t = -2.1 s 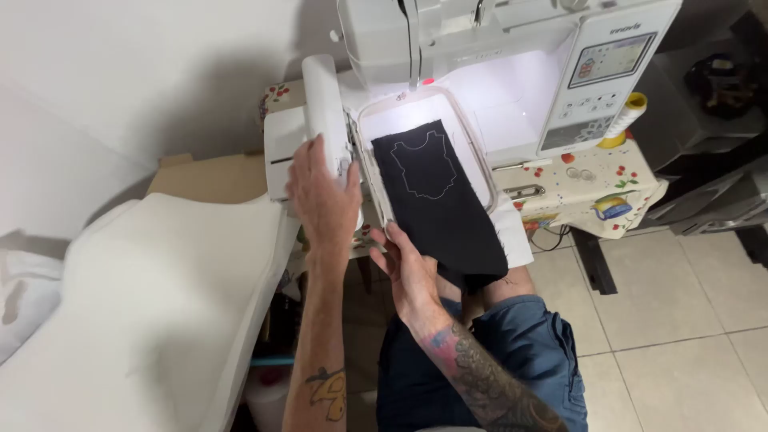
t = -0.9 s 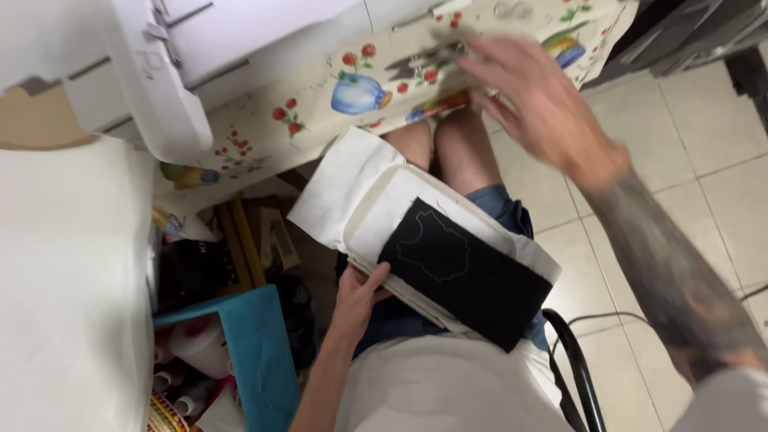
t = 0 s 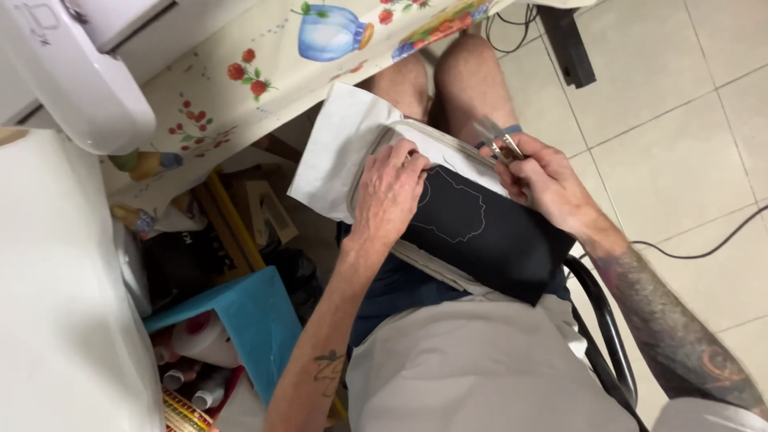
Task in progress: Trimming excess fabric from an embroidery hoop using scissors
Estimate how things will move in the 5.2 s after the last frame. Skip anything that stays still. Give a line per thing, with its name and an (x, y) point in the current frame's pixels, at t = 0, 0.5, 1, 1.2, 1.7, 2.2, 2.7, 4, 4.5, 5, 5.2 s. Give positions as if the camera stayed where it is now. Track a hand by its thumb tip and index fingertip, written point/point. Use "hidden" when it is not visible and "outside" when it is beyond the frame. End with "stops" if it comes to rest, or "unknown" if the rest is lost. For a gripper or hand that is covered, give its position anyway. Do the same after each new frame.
small metal thread snips: (499, 142) (469, 161) (456, 167) (453, 166) (457, 162) (449, 165) (459, 170) (447, 185) (444, 171) (448, 175) (449, 185)
left hand: (425, 177)/(429, 165) (428, 171)/(432, 167) (424, 172)/(427, 169) (425, 172)/(426, 169) (423, 171)/(426, 170) (425, 171)/(426, 169) (418, 169)/(426, 167) (414, 166)/(420, 164) stops
right hand: (513, 167)/(489, 158) (468, 178)/(461, 154) (452, 177)/(439, 158) (450, 176)/(439, 158) (452, 178)/(440, 156) (445, 177)/(433, 162) (454, 185)/(445, 161) (435, 190)/(437, 167) (444, 177)/(432, 160) (443, 185)/(435, 168) (440, 191)/(440, 168)

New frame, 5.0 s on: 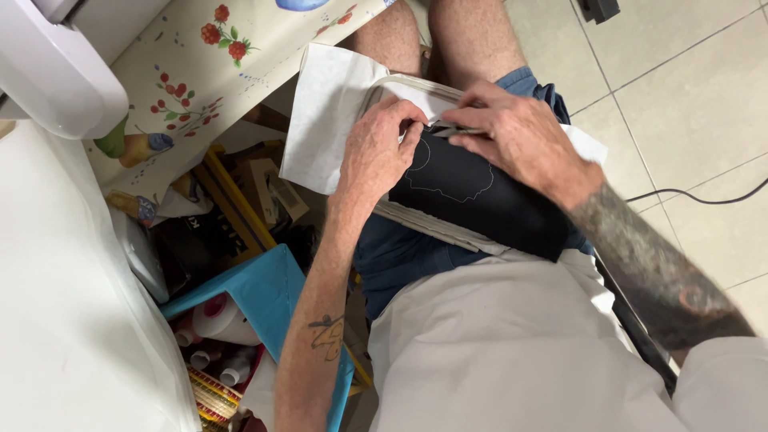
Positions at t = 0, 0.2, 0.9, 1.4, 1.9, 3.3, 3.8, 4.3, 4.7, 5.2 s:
embroidery hoop with black fabric and white backing: (454, 166) (453, 164) (452, 165) (452, 166) (453, 165) (458, 166) (455, 167) (499, 158) (506, 158) (504, 154)
small metal thread snips: (458, 131) (460, 143) (452, 142) (450, 140) (453, 139) (444, 109) (523, 114) (597, 184) (563, 108) (536, 100)
left hand: (420, 125)/(425, 124) (421, 122)/(428, 120) (420, 121)/(426, 120) (418, 123)/(425, 119) (417, 122)/(423, 118) (423, 130)/(425, 123) (419, 140)/(421, 134) (498, 107)/(498, 104) (494, 119)/(502, 107) (496, 108)/(489, 109)
right hand: (454, 142)/(444, 124) (452, 150)/(450, 124) (440, 143)/(437, 124) (436, 144)/(438, 122) (440, 146)/(438, 126) (442, 129)/(423, 123) (510, 146)/(489, 126) (582, 196)/(580, 172) (559, 128)/(538, 107) (535, 118)/(516, 99)

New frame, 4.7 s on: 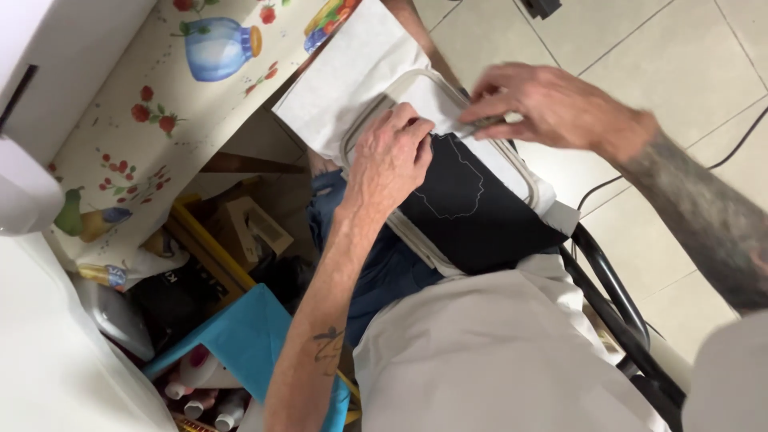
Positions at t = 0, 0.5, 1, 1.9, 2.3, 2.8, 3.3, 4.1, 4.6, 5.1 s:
embroidery hoop with black fabric and white backing: (444, 176) (442, 173) (441, 173) (440, 171) (437, 172) (485, 143) (485, 114) (473, 119) stops
small metal thread snips: (482, 125) (459, 120) (454, 120) (445, 122) (497, 152) (558, 161) (559, 161) (540, 85) (517, 88) (513, 88)
left hand: (426, 142)/(430, 129) (426, 131)/(420, 133) (425, 132)/(419, 133) (423, 132)/(415, 136) (409, 135)/(413, 124) (499, 103)/(509, 102) (502, 95)/(539, 73) (490, 97)/(495, 89) (491, 90)/(495, 88) (496, 88)/(501, 84)
right hand: (482, 145)/(460, 127) (461, 137)/(441, 121) (450, 137)/(433, 123) (448, 139)/(431, 126) (489, 170)/(476, 152) (542, 162)/(536, 154) (535, 175)/(521, 157) (543, 102)/(525, 77) (522, 99)/(504, 86) (519, 100)/(502, 89)

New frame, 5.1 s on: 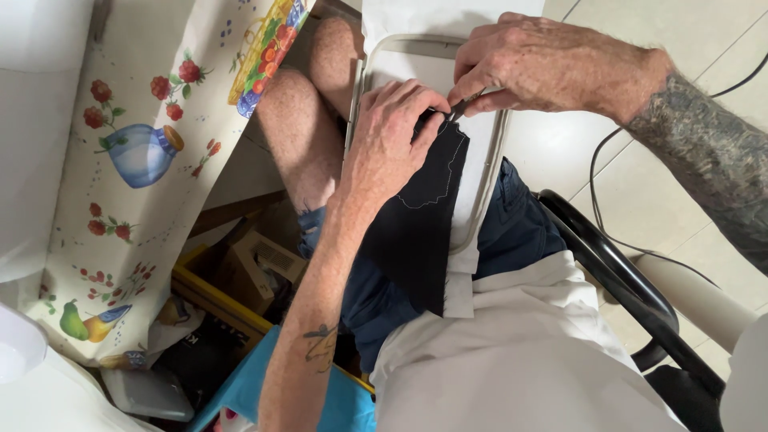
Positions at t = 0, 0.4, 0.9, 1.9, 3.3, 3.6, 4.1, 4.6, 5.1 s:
embroidery hoop with black fabric and white backing: (425, 151) (423, 150) (423, 151) (424, 149) (422, 153) (420, 152) (420, 153) (408, 155) (415, 156)
small metal thread snips: (463, 106) (461, 106) (461, 105) (461, 113) (459, 126) (465, 126) (465, 129) (457, 93) (447, 126)
left hand: (440, 116)/(443, 113) (445, 115)/(445, 109) (439, 111)/(443, 108) (431, 122)/(438, 117) (433, 123)/(435, 117) (432, 123)/(432, 116) (430, 121)/(429, 116) (409, 125)/(413, 118) (405, 132)/(410, 126)
right hand: (471, 118)/(452, 107) (468, 115)/(453, 105) (467, 114)/(453, 109) (468, 122)/(446, 109) (462, 135)/(453, 120) (462, 140)/(453, 120) (458, 142)/(451, 123) (445, 108)/(439, 76) (449, 141)/(432, 117)

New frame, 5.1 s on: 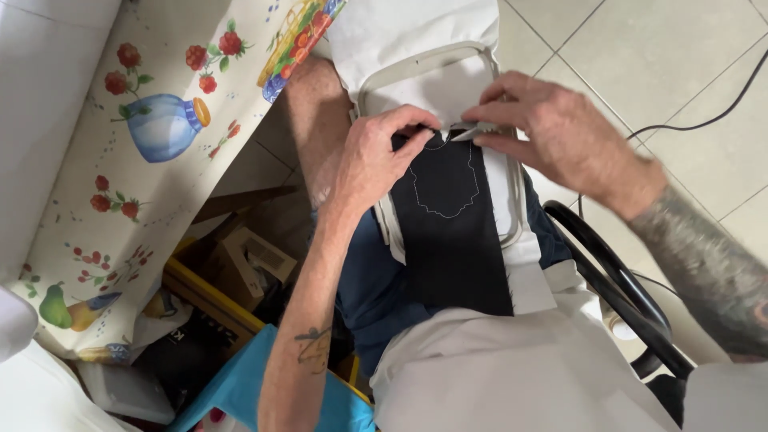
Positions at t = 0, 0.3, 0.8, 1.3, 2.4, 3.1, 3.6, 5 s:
embroidery hoop with black fabric and white backing: (440, 158) (436, 159) (433, 161) (436, 161) (436, 181) (430, 195) (429, 197) (423, 202)
small metal thread snips: (476, 131) (460, 146) (452, 146) (463, 148) (450, 105) (435, 180) (423, 185) (415, 202)
left hand: (432, 134)/(439, 128) (433, 135)/(440, 129) (432, 136)/(438, 133) (430, 134)/(435, 130) (419, 161)/(426, 154) (407, 202)/(405, 183) (400, 193)/(398, 185) (389, 198)/(391, 186)
right hand: (477, 146)/(463, 121) (464, 156)/(457, 130) (454, 150)/(446, 135) (458, 157)/(455, 133) (446, 129)/(431, 93) (443, 193)/(425, 173) (424, 195)/(417, 181) (416, 211)/(406, 193)

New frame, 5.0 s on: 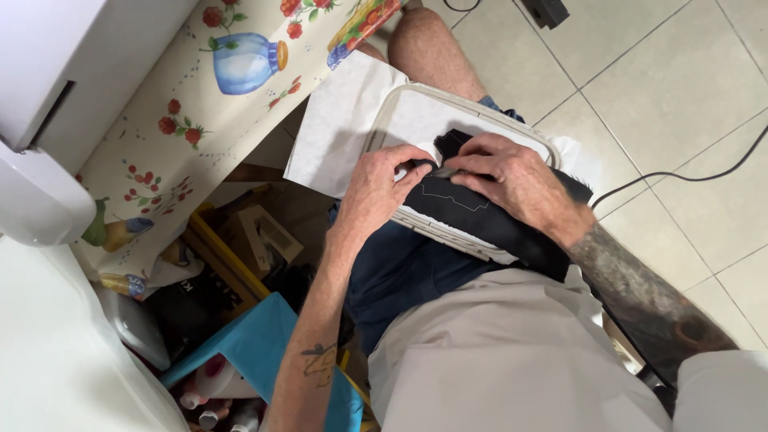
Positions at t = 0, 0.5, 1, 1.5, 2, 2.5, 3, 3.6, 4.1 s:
small metal thread snips: (454, 173) (448, 178) (449, 181) (445, 181) (436, 160) (435, 162) (437, 160) (435, 168) (522, 142)
left hand: (431, 165)/(433, 156) (428, 166)/(431, 158) (420, 166)/(425, 157) (420, 166)/(424, 156) (422, 186)/(416, 178) (416, 185)/(414, 179) (414, 185)/(413, 181) (415, 186)/(411, 183) (428, 190)/(422, 189)
right hand: (454, 181)/(446, 164) (444, 184)/(438, 166) (443, 187)/(440, 168) (436, 185)/(434, 169) (444, 173)/(428, 162) (436, 175)/(419, 172) (445, 175)/(425, 166) (439, 178)/(427, 173) (508, 160)/(501, 138)

